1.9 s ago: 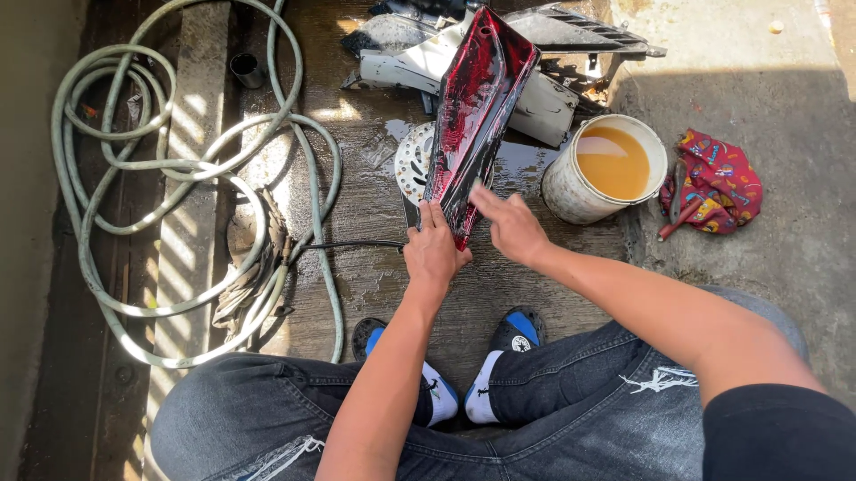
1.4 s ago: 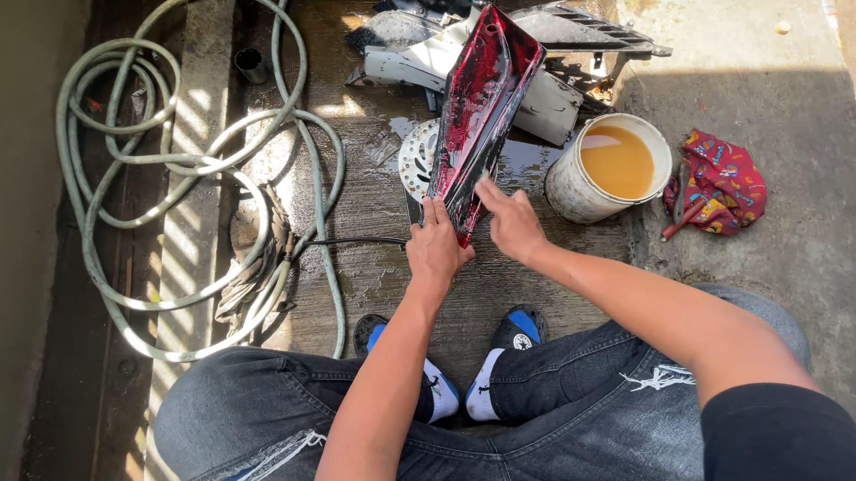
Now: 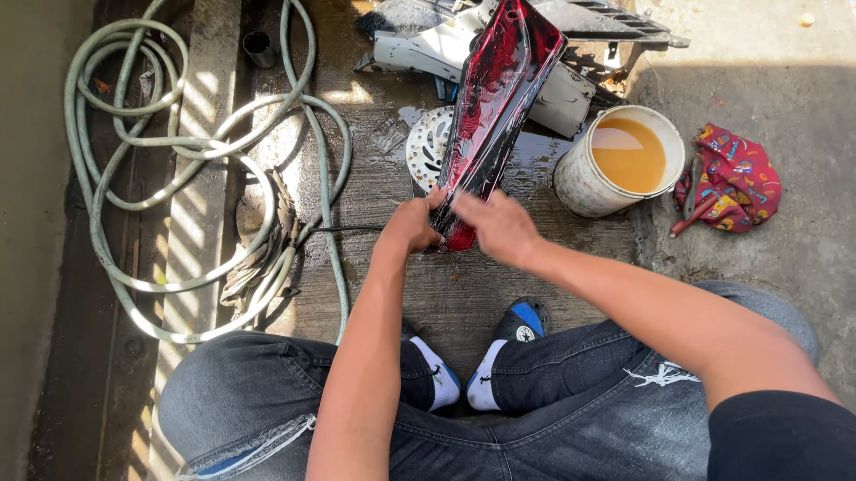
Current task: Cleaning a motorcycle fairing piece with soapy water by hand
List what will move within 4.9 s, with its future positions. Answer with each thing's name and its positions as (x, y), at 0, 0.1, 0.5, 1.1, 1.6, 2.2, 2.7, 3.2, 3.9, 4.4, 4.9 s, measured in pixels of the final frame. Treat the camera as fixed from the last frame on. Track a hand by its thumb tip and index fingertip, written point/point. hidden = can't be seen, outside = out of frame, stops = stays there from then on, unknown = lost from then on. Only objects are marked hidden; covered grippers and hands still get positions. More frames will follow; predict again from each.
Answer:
right hand: (485, 215)/(455, 197) (494, 207)/(465, 187) (494, 203)/(466, 182) (479, 236)/(445, 222) (489, 219)/(455, 199) (478, 235)/(447, 225) (476, 250)/(448, 244) (481, 208)/(455, 194) (477, 220)/(449, 206) (497, 198)/(470, 181) (495, 233)/(466, 229)

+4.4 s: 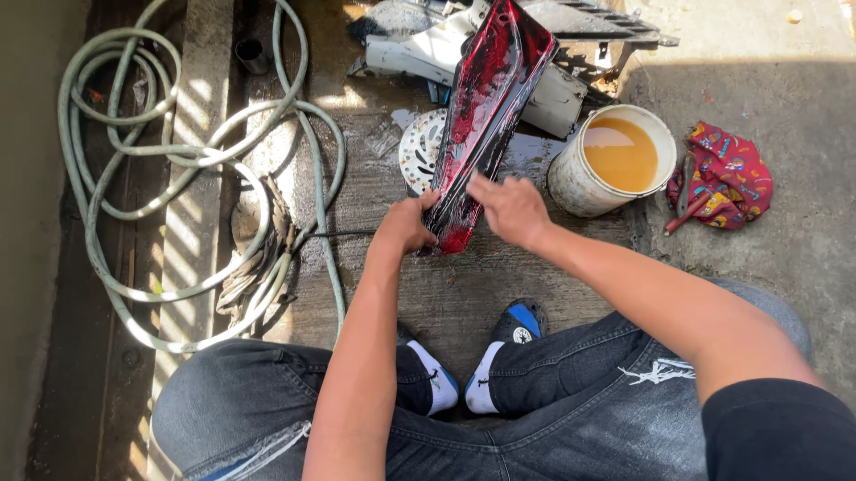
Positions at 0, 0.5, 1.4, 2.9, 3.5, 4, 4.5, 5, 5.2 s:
right hand: (491, 199)/(463, 182) (490, 234)/(461, 231) (463, 247)/(440, 248) (457, 236)/(435, 229) (474, 223)/(446, 216) (463, 245)/(441, 246) (473, 248)/(455, 251) (457, 256)/(437, 260) (462, 254)/(441, 259)

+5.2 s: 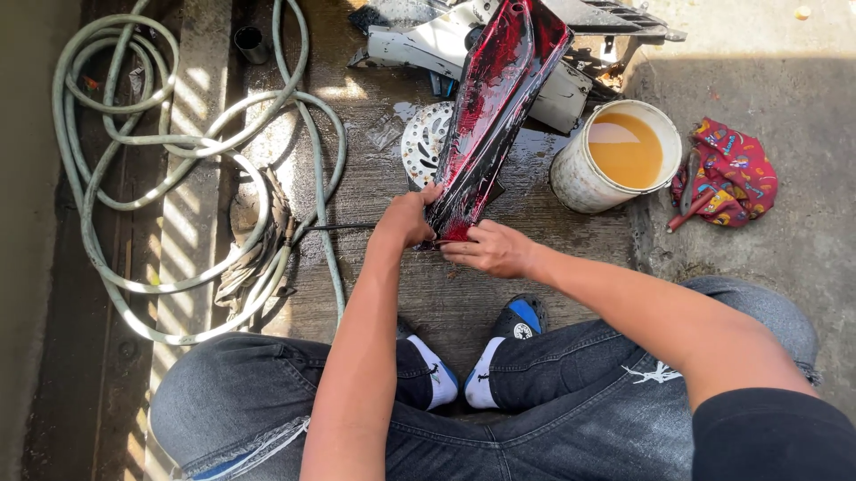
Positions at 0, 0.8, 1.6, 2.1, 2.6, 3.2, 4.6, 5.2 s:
right hand: (467, 250)/(445, 255) (464, 235)/(440, 225) (472, 232)/(448, 220) (487, 213)/(459, 204) (499, 195)/(477, 186) (476, 242)/(458, 239) (476, 246)/(466, 248) (489, 217)/(465, 214)

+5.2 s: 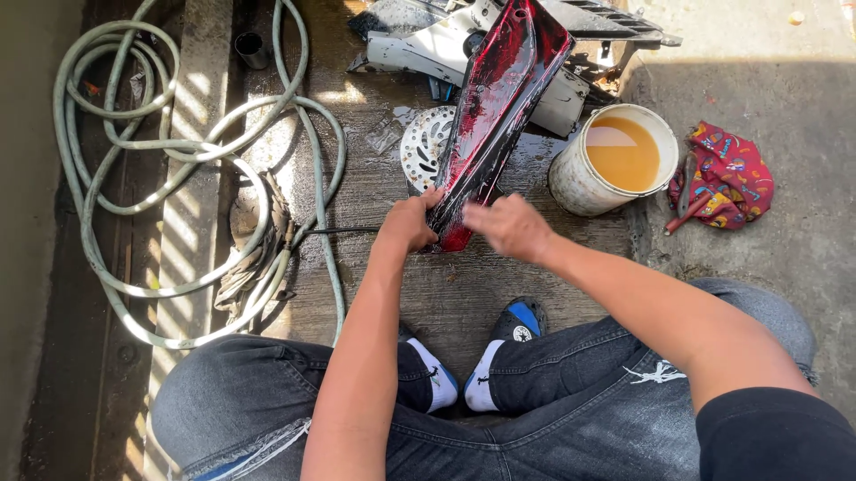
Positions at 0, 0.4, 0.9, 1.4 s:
right hand: (487, 219)/(463, 216) (481, 211)/(456, 203) (464, 230)/(443, 222) (463, 233)/(441, 226)

